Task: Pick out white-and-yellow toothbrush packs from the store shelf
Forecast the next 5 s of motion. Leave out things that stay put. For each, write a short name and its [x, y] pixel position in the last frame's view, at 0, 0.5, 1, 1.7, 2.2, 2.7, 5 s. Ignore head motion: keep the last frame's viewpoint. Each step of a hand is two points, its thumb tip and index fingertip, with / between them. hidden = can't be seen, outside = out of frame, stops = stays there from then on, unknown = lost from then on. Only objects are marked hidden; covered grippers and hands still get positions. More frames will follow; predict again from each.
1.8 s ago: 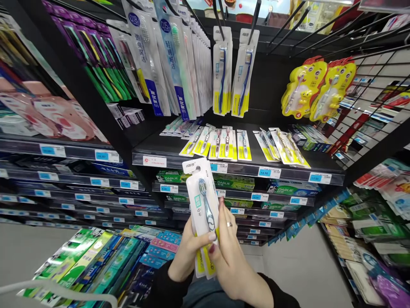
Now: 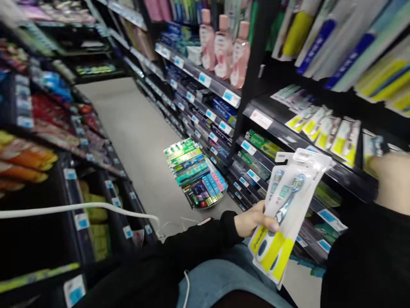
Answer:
bunch of white-and-yellow toothbrush packs: [287, 214] [271, 198] [260, 191] [265, 190] [262, 185] [270, 190] [264, 192]
white-and-yellow toothbrush pack: [372, 151] [337, 166] [310, 178] hidden hidden hidden hidden
white-and-yellow toothbrush pack: outside outside outside outside outside outside [297, 186]
left hand: [280, 231]/[293, 218] [264, 222]/[274, 211] [257, 200]/[271, 189] [265, 205]/[269, 190] [257, 190]/[264, 183] [261, 192]/[277, 180] [258, 199]/[267, 193]

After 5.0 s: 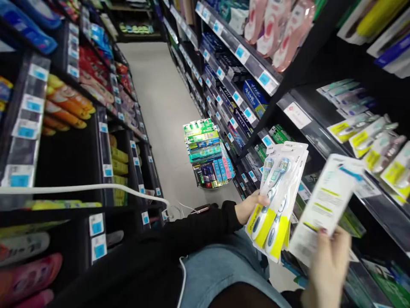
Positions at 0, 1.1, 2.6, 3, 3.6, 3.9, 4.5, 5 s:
bunch of white-and-yellow toothbrush packs: [277, 198] [214, 169] [171, 158] [195, 156] [192, 162] [185, 164] [169, 168] [165, 169]
left hand: [268, 204]/[280, 200] [199, 195]/[195, 164] [170, 175]/[174, 168] unknown
right hand: [323, 233]/[325, 219] [209, 200]/[220, 184] [163, 181]/[178, 160] [182, 172]/[194, 154] [182, 178]/[200, 153] [184, 178]/[197, 157] [169, 187]/[182, 161] [165, 187]/[176, 164]

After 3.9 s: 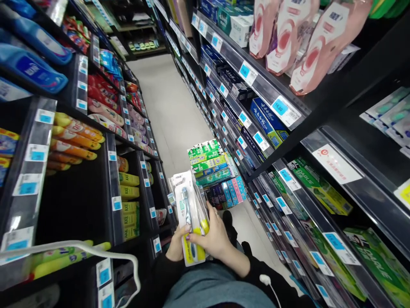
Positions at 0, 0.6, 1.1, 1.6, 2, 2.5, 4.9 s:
bunch of white-and-yellow toothbrush packs: [190, 216] [173, 222] [169, 223] [152, 222] [140, 226] [128, 231] [140, 255]
left hand: [194, 226]/[201, 214] [178, 234]/[187, 216] [173, 235]/[181, 217] [155, 234]/[162, 216] [137, 238]/[150, 227] [131, 242]/[138, 227] [140, 257]/[151, 246]
right hand: [189, 240]/[204, 202] [172, 253]/[188, 207] [168, 251]/[181, 212] [153, 245]/[164, 213] [146, 242]/[149, 226] [136, 239]/[143, 237] [207, 208]/[210, 206]

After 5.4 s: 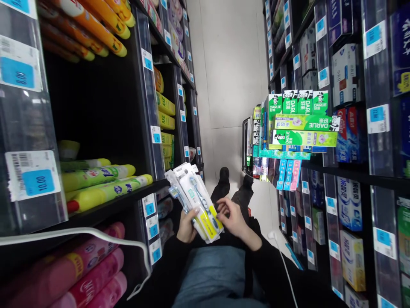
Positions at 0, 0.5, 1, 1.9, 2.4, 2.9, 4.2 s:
bunch of white-and-yellow toothbrush packs: [195, 202] [206, 200] [192, 199] [188, 206] [189, 205] [188, 204] [195, 204]
left hand: [199, 209]/[198, 195] [210, 205]/[207, 192] [194, 201]/[202, 190] [189, 206]/[194, 196] [190, 205]/[194, 194] [190, 204]/[195, 195] [198, 206]/[199, 196]
right hand: [216, 210]/[215, 205] [218, 226]/[224, 208] [246, 201]/[252, 189] unknown

